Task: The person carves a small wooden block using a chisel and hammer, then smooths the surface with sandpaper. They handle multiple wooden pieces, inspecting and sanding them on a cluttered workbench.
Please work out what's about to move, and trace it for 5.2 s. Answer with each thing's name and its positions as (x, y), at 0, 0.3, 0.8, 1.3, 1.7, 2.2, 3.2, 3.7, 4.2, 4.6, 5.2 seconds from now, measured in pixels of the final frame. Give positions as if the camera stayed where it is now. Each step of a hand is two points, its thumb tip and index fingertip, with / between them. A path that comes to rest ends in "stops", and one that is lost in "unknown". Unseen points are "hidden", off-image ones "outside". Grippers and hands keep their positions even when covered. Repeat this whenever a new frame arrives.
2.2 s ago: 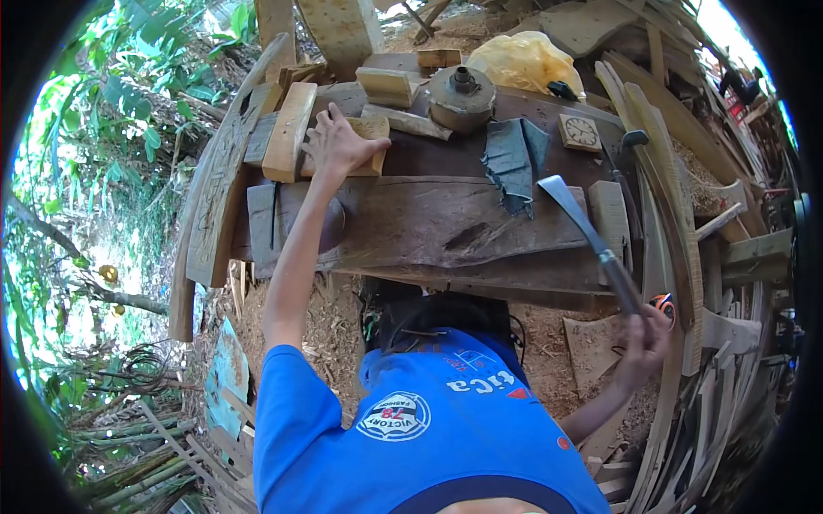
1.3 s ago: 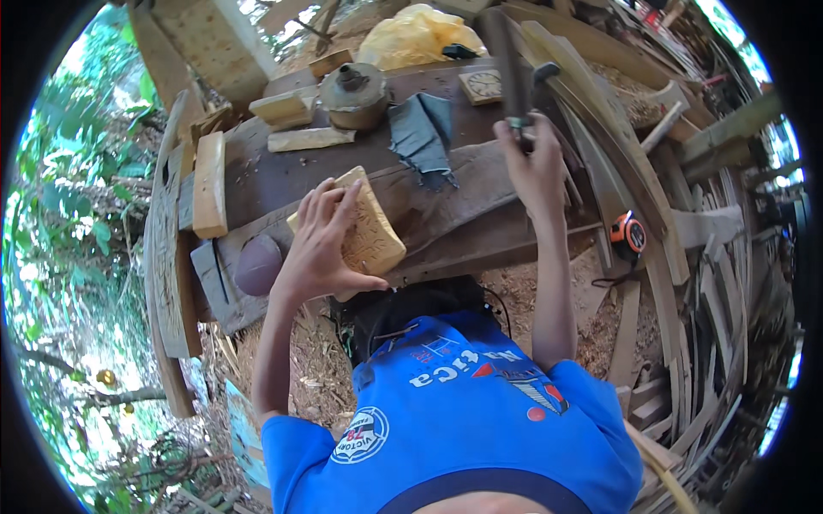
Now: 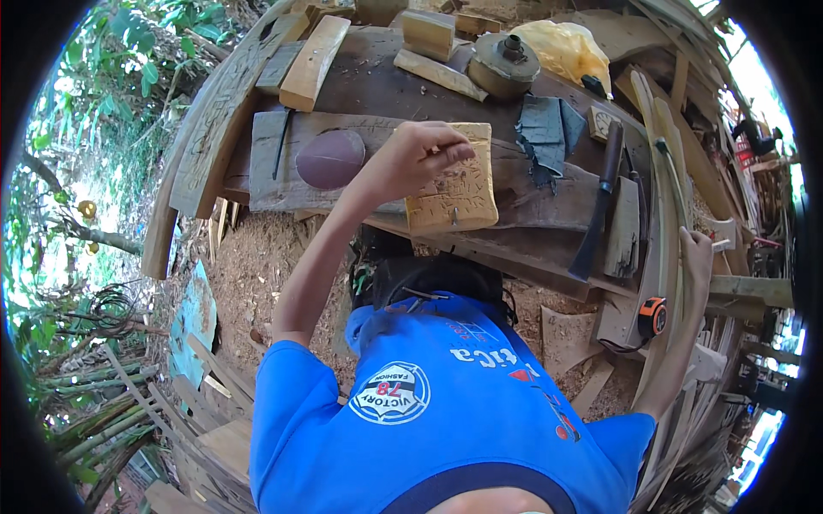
claw hammer: (676, 195) (718, 238) (496, 206) (471, 179) (479, 187) (488, 172) (462, 136) (468, 175) (498, 155) (498, 182) (476, 198)
left hand: (465, 154)/(464, 151) (374, 145)/(388, 147) (427, 218)/(402, 228) (431, 218)/(418, 240) (435, 215)/(420, 237) (430, 215)/(416, 240) (433, 219)/(428, 238) (437, 220)/(441, 238) (421, 229)/(418, 249) (405, 148)/(396, 163) (430, 125)/(418, 127)
right hand: (683, 228)/(685, 233) (718, 275)/(704, 266) (542, 272)/(546, 244) (561, 261)/(567, 226) (557, 274)/(566, 255) (572, 262)/(581, 236) (585, 253)/(596, 174) (565, 268)/(560, 195) (565, 266)/(565, 245) (548, 261)/(557, 255) (535, 255)/(550, 260)

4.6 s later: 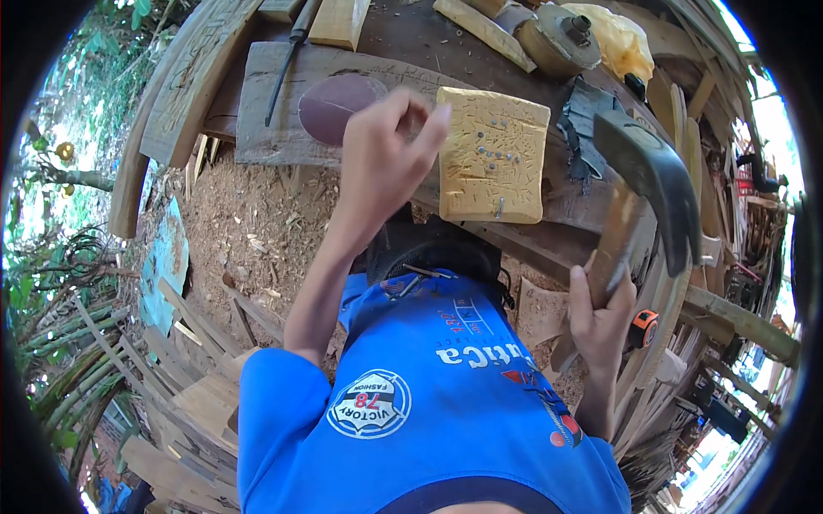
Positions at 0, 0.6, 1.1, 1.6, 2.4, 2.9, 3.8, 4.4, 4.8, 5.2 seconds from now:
claw hammer: (617, 231) (567, 219) (605, 229) (649, 241) (565, 256) (559, 249) stops
left hand: (444, 109)/(426, 124) (472, 86)/(454, 84) (469, 87)/(453, 86) (441, 66)/(450, 55) (523, 148)/(527, 136) (513, 149)/(522, 139) stops
right hand: (577, 269)/(586, 265) (560, 256)/(573, 264) (568, 262)/(580, 274) (599, 265)/(600, 285) (532, 280)/(532, 292) (527, 274)/(528, 285) stops

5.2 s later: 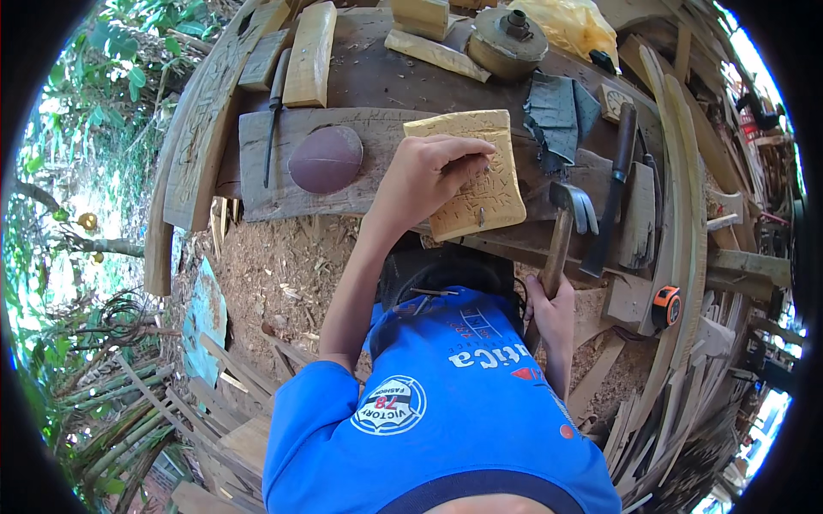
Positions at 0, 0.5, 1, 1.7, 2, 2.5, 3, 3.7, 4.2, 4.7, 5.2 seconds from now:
claw hammer: (559, 247) (557, 247) (541, 224) (597, 212) (545, 221) (556, 207) (549, 214) (707, 169) (704, 166) (708, 163) (749, 186)
left hand: (482, 164)/(488, 150) (484, 168)/(489, 131) (486, 170)/(479, 115) (484, 170)/(474, 111) (468, 182)/(432, 105) (468, 242)/(411, 123) (466, 234)/(415, 123) (467, 228)/(409, 123) stops
right hand: (529, 275)/(533, 282) (537, 292)/(540, 285) (540, 284)/(550, 233) (576, 277)/(600, 197) (558, 279)/(571, 198) (583, 265)/(579, 185) (577, 269)/(576, 186) (668, 255)/(691, 173) (671, 260)/(681, 183) (670, 239)/(666, 175) (697, 251)/(690, 185)

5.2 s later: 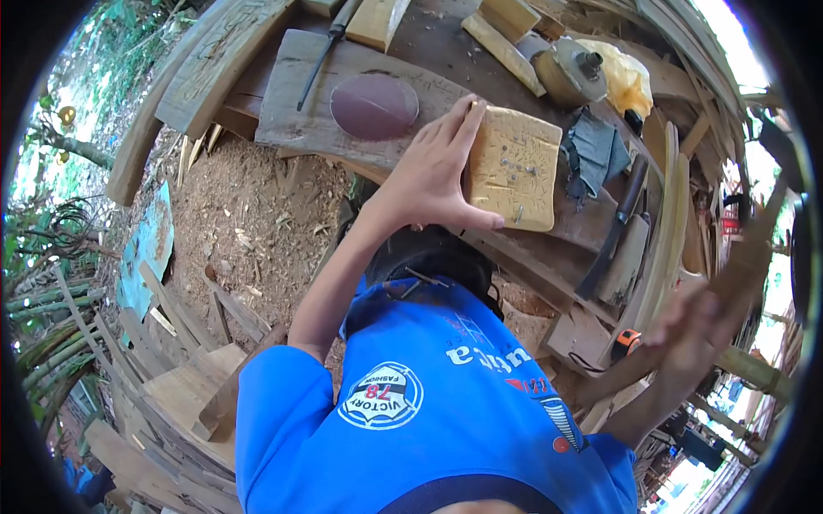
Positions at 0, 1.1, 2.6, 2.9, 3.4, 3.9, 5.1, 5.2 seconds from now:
square yellow wooden block: (512, 167) (514, 167) hidden (518, 168) (516, 168) (512, 163) (497, 158) (499, 158)
claw hammer: (743, 263) (723, 325) (704, 249) (565, 227) (601, 231) (670, 233) (679, 242) (676, 234)
right hand: (695, 297)/(700, 249) (694, 297)/(691, 273) (649, 282)/(646, 274) (562, 262)/(571, 256) (585, 267)/(591, 267) (607, 265)/(609, 261) (663, 264)/(672, 264) (664, 253)/(676, 253)

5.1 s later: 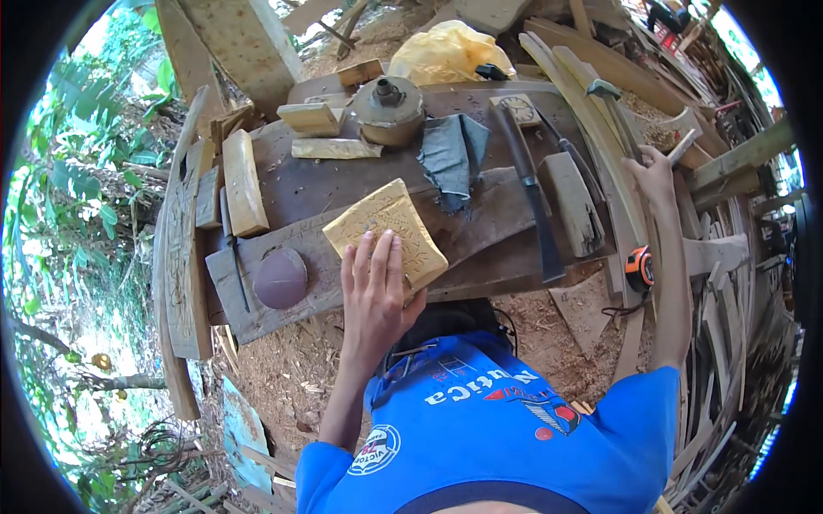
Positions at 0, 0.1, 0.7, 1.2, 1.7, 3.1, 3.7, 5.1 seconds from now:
square yellow wooden block: (386, 239) (387, 237) (387, 245) (183, 195) (181, 237) (179, 247) stops
claw hammer: (622, 126) (616, 120) (605, 123) stops
gray-blue sandpaper sheet: (453, 157) (453, 157) (453, 157) (453, 157) (445, 152) (331, 104) (273, 144) (383, 161)
thin wooden stick: (337, 149) (337, 149) (337, 149) (337, 149) (337, 149) (180, 484) (200, 429) (310, 181)
small L-shaped wooden block: (311, 118) (311, 118) (311, 118) (311, 118) (311, 118) (149, 406) (186, 362) (312, 137)
left hand: (417, 291)/(397, 238) (417, 289)/(396, 238) (410, 298)/(402, 244) (206, 213)/(175, 195) (206, 238)/(192, 225) (165, 442)/(160, 456) (190, 393)/(171, 403) (267, 145)/(243, 120)
right hand: (625, 161)/(636, 149) (621, 148)/(633, 134) (532, 209)/(532, 196) (452, 249)/(450, 240) (451, 171)/(455, 145) (311, 128)/(303, 120) (283, 147)/(275, 141) (379, 209)/(383, 181)

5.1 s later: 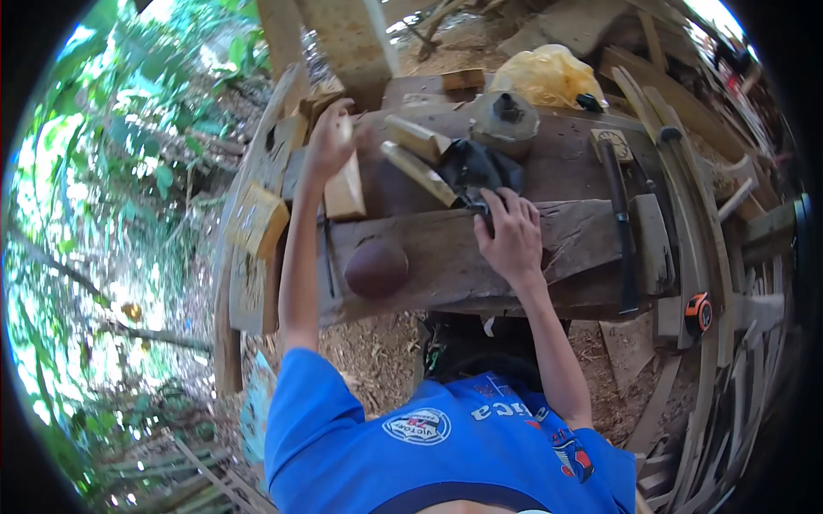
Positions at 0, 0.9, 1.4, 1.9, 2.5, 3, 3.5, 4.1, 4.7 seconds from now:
long curved wooden piece: (343, 167) (475, 223) (513, 252) (511, 248) (529, 237) (528, 235) (530, 227) (531, 227) (520, 241)
narrow chisel with dark handle: (648, 184) (648, 184) (642, 182) (736, 236) (616, 203) (610, 174) (594, 156) (602, 172) (687, 239)
left hand: (364, 135)/(338, 105) (479, 231)/(516, 165) (530, 276)/(562, 231) (472, 277)/(467, 235) (494, 263)/(485, 224) (496, 260)/(484, 222) (499, 255)/(486, 217) (498, 255)/(487, 217) (487, 275)/(467, 248)
right hand: (477, 218)/(484, 191) (513, 209)/(516, 195) (654, 215)/(664, 214) (759, 202)/(761, 208) (663, 127)/(672, 103) (673, 81)/(645, 89) (623, 93)/(639, 65) (639, 98)/(653, 72) (746, 204)/(757, 184)

